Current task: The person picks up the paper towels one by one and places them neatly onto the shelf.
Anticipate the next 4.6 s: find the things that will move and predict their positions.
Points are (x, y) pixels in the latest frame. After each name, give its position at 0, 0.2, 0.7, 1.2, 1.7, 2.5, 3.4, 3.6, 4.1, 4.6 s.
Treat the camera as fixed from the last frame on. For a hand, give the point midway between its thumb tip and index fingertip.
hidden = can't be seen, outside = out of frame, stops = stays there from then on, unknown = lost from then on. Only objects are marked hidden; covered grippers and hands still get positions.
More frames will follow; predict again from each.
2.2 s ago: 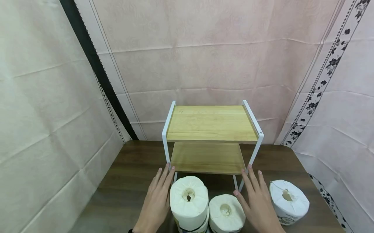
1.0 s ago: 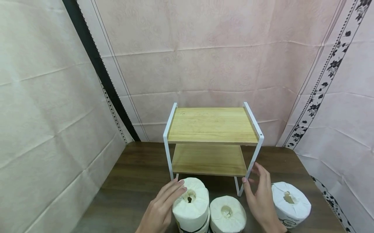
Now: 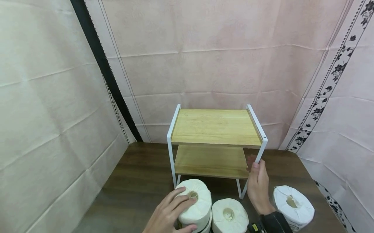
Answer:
white wrapped paper roll: (193, 205) (193, 205) (194, 205) (194, 205) (195, 201) (198, 187) (212, 164) (216, 157) (220, 141) (223, 130)
left hand: (195, 214) (196, 213) (196, 213) (196, 213) (197, 207) (199, 191) (213, 169) (216, 163) (221, 145) (226, 134)
right hand: (252, 160) (252, 160) (252, 165) (251, 167) stops

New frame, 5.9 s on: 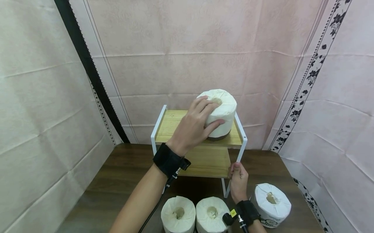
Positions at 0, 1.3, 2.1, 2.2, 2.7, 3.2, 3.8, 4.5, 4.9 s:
left hand: (220, 114) (224, 110) (224, 110) (225, 110) (229, 105) (230, 109) (229, 106) stops

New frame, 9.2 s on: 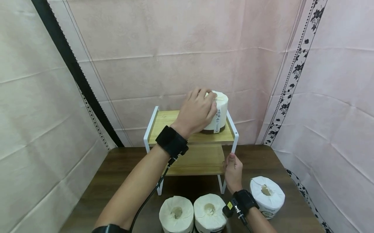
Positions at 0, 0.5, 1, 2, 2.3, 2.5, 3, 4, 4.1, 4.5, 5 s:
left hand: (213, 99) (220, 110) (220, 109) (214, 106) (216, 104) (216, 99) (220, 106) (216, 104) stops

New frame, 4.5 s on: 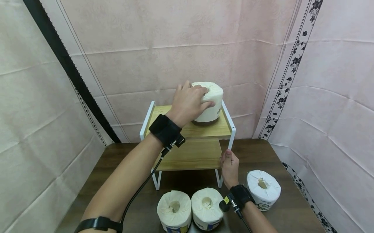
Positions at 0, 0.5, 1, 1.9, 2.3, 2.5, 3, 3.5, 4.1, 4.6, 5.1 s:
left hand: (210, 99) (213, 97) (218, 101) (213, 98) (209, 100) (210, 102) (213, 103) (214, 104) (215, 103) (214, 100) (212, 101)

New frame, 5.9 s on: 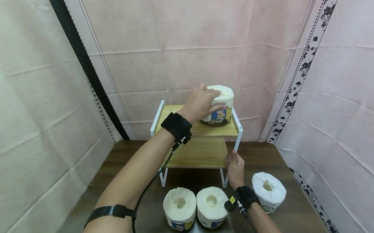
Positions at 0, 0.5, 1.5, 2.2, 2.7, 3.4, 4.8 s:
left hand: (222, 102) (222, 104) (211, 111) (196, 121) (175, 132) (164, 142) (157, 151)

